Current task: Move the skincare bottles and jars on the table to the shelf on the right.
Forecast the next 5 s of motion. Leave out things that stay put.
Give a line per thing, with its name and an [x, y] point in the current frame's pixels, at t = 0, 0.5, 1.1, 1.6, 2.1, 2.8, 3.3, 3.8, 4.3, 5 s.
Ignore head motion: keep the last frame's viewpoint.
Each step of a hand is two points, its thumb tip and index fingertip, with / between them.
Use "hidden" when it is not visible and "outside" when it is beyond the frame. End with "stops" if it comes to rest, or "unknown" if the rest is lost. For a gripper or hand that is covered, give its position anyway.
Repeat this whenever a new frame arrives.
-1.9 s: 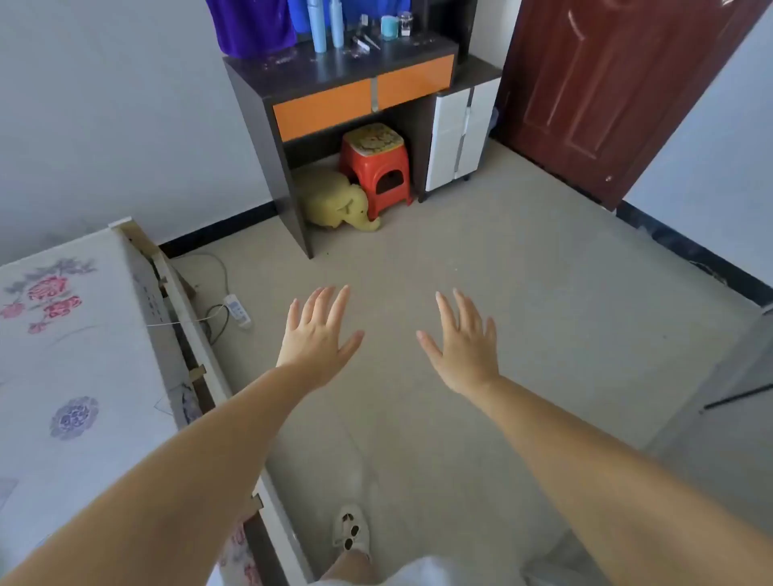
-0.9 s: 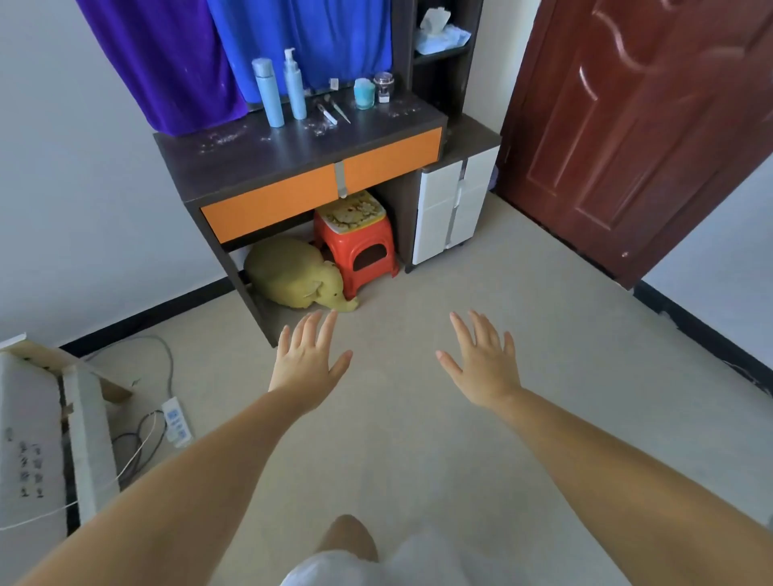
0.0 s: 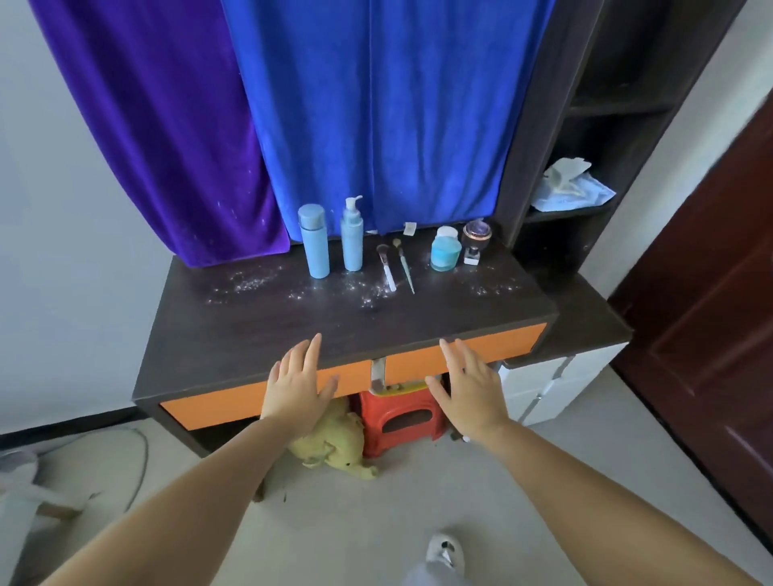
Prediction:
light blue capped bottle: [315, 242] [315, 242] [319, 236] [461, 159] [675, 47] [634, 42] [626, 43] stops
light blue pump bottle: [351, 237] [351, 237] [359, 233] [517, 151] [724, 48] [653, 49] stops
teal jar: [444, 254] [444, 254] [444, 254] [444, 254] [444, 254] [444, 254] [444, 254] [444, 254] [444, 254] [484, 210]
small square bottle with black cap: [472, 255] [472, 255] [472, 255] [472, 255] [472, 255] [472, 255] [472, 255] [472, 255] [472, 255] [518, 211]
left hand: [335, 369]/[313, 329] [328, 275]/[298, 257] [331, 249]/[316, 240] [469, 178]/[456, 165] [686, 73]/[674, 42] [637, 62]/[616, 43] [624, 71]/[605, 61] [647, 91]/[643, 63] [457, 248]/[437, 231] [498, 220]/[477, 197]
right hand: [429, 375]/[444, 339] [373, 269]/[387, 246] [350, 249]/[358, 239] [497, 174]/[511, 155] [697, 69]/[711, 54] [639, 68]/[653, 54] [635, 70]/[647, 65] [645, 85]/[653, 66] [491, 250]/[489, 236] [511, 217]/[515, 207]

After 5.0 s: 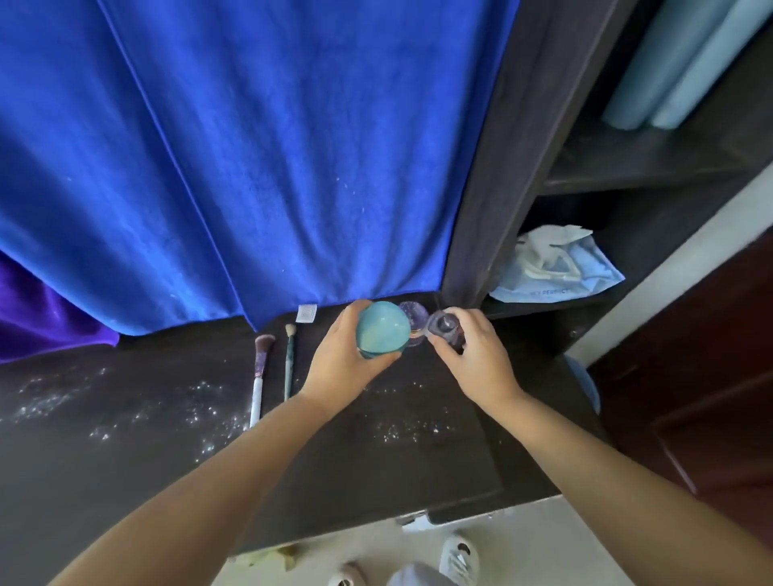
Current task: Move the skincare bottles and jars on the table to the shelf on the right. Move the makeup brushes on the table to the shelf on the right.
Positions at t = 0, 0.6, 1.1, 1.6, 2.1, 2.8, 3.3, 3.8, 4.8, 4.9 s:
teal jar: [383, 329] [705, 113] [599, 105] stops
small square bottle with black cap: [443, 326] [751, 138] [657, 125] [663, 115] stops
white cream jar: [358, 331] [358, 331] [358, 331] [358, 331] [358, 331] [365, 331] [481, 268] [652, 134] hidden hidden
jar with rose-gold lid: [414, 321] [414, 321] [414, 321] [414, 321] [414, 321] [403, 325] [548, 279] [717, 132] hidden hidden
left hand: [401, 352]/[375, 305] [731, 149]/[703, 74] [624, 113]/[578, 75] [656, 146]/[665, 89] [371, 341]/[356, 317] [375, 336]/[355, 313] [497, 290]/[480, 240] [674, 151]/[644, 115] [260, 381]/[253, 378] [250, 391]/[238, 389]
right hand: [430, 337]/[442, 315] [721, 151]/[743, 129] [641, 133]/[655, 123] [654, 160]/[674, 128] [414, 345]/[418, 321] [390, 341]/[408, 303] [515, 304]/[554, 244] [686, 146]/[743, 94] [333, 367]/[332, 359] [291, 379]/[299, 365]

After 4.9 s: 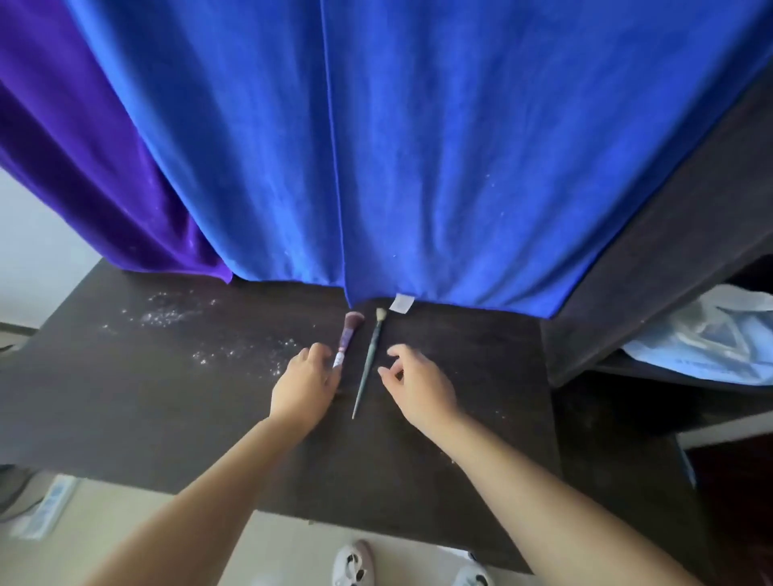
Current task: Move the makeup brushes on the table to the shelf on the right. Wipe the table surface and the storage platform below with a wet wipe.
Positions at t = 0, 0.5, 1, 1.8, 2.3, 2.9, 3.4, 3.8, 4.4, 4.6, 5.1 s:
white-handled makeup brush: [341, 355] [354, 332] outside outside outside stops
thin green makeup brush: [367, 362] [402, 339] outside outside outside outside outside outside hidden hidden hidden
white wet wipe: hidden hidden hidden hidden hidden [706, 314] outside [553, 482] [441, 458] [475, 464] [412, 469]
left hand: [337, 361]/[326, 355] [352, 342]/[341, 349] outside outside outside [687, 297]/[666, 291] outside/[768, 338] [525, 459]/[529, 463] [329, 446]/[325, 429] stops
right hand: [380, 364]/[389, 352] [401, 344]/[411, 349] outside outside outside [730, 314]/[720, 316] outside [598, 448]/[581, 429] [381, 479]/[399, 445] [442, 485]/[447, 450] [385, 509]/[382, 471]

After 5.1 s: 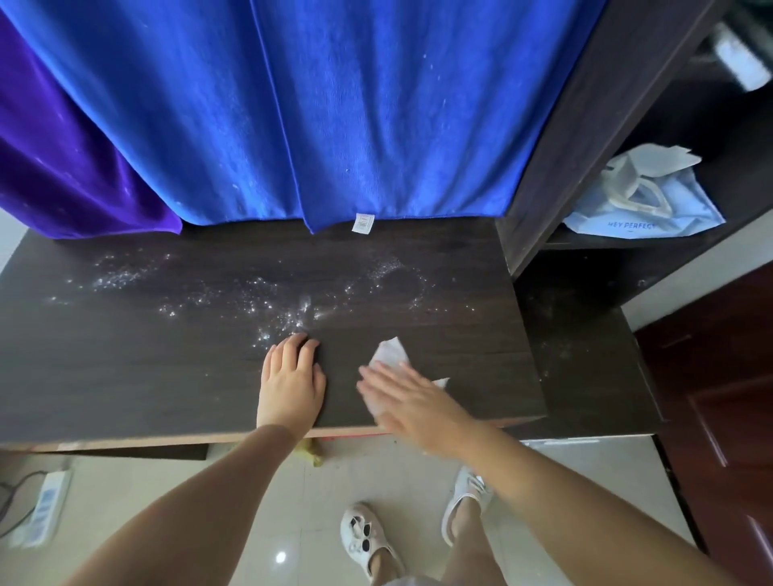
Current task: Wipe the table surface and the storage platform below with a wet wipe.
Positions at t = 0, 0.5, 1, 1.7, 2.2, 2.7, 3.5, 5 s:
white wet wipe: [396, 369] [384, 369] [377, 314] [422, 279] [372, 274] [331, 261] [476, 240] [279, 367]
left hand: [313, 365]/[309, 352] [320, 358]/[315, 346] [319, 357]/[314, 343] [318, 354]/[312, 341] [318, 356]/[311, 340] [319, 356]/[313, 342] [319, 355]/[312, 343] [145, 358]/[147, 338]
right hand: [377, 403]/[370, 378] [375, 407]/[358, 386] [358, 344]/[350, 316] [422, 300]/[405, 294] [363, 312]/[353, 285] [324, 292]/[313, 263] [448, 250]/[458, 238] [226, 395]/[263, 362]

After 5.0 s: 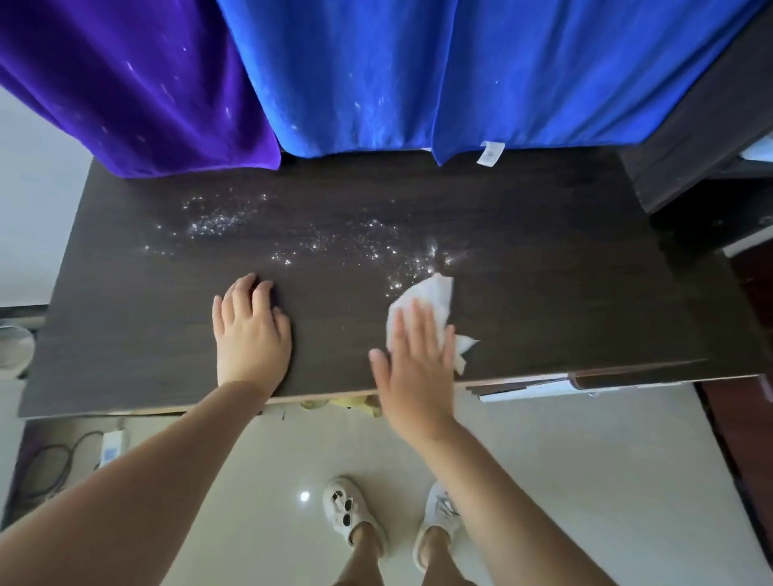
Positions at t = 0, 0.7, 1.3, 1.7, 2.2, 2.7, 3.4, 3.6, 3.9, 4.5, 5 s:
white wet wipe: [425, 317] [337, 290] [318, 287] [449, 221] [539, 217] [486, 186] [444, 228] [284, 262] [282, 276] [206, 325] [85, 336]
left hand: [274, 311]/[264, 290] [275, 309]/[265, 290] [274, 310]/[265, 292] [273, 310]/[267, 293] [273, 311]/[267, 293] [272, 310]/[266, 292] [270, 313]/[269, 295] [201, 328]/[215, 299] [67, 333]/[85, 313] [35, 321]/[78, 313] [14, 299]/[73, 303]
right hand: [375, 348]/[399, 313] [313, 332]/[310, 302] [299, 335]/[291, 303] [410, 232]/[415, 233] [499, 207]/[526, 199] [457, 193]/[469, 179] [407, 236]/[427, 212] [245, 284]/[269, 248] [253, 302]/[274, 270] [175, 371]/[195, 338] [23, 401]/[52, 350]

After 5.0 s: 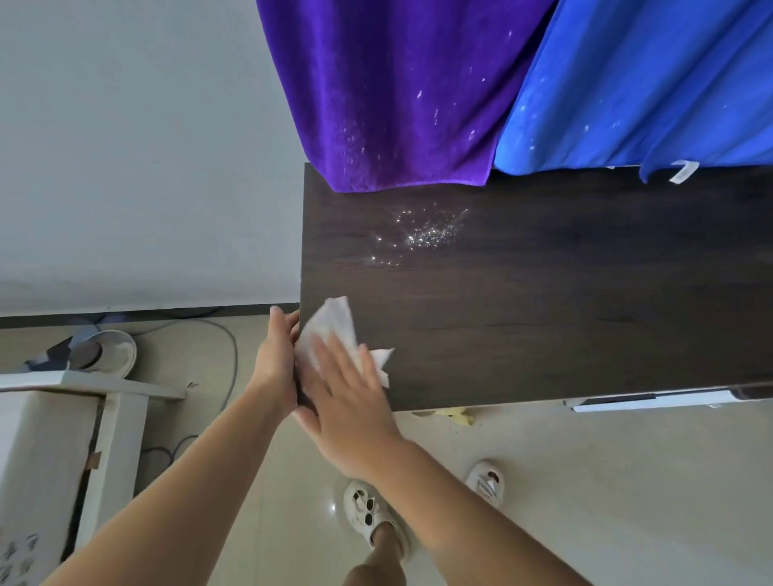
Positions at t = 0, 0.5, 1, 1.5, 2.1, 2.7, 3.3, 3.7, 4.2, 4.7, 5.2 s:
white wet wipe: [335, 342] [531, 261] [589, 248] [482, 215] [335, 185] [342, 211] [397, 313] [566, 336] [730, 345] outside outside
left hand: [279, 306]/[318, 310] [305, 304]/[302, 307] [303, 305]/[305, 314] [305, 304]/[308, 317] [304, 303]/[307, 313] [268, 333]/[308, 322] [294, 335]/[314, 322] [339, 353]/[319, 322] [609, 374]/[603, 355] outside outside
right hand: [298, 402]/[303, 355] [482, 263]/[512, 244] [551, 243]/[569, 233] [458, 234]/[458, 220] [317, 210]/[312, 183] [322, 247]/[318, 215] [373, 363]/[375, 325] [546, 365]/[539, 337] [729, 380]/[697, 350] outside outside

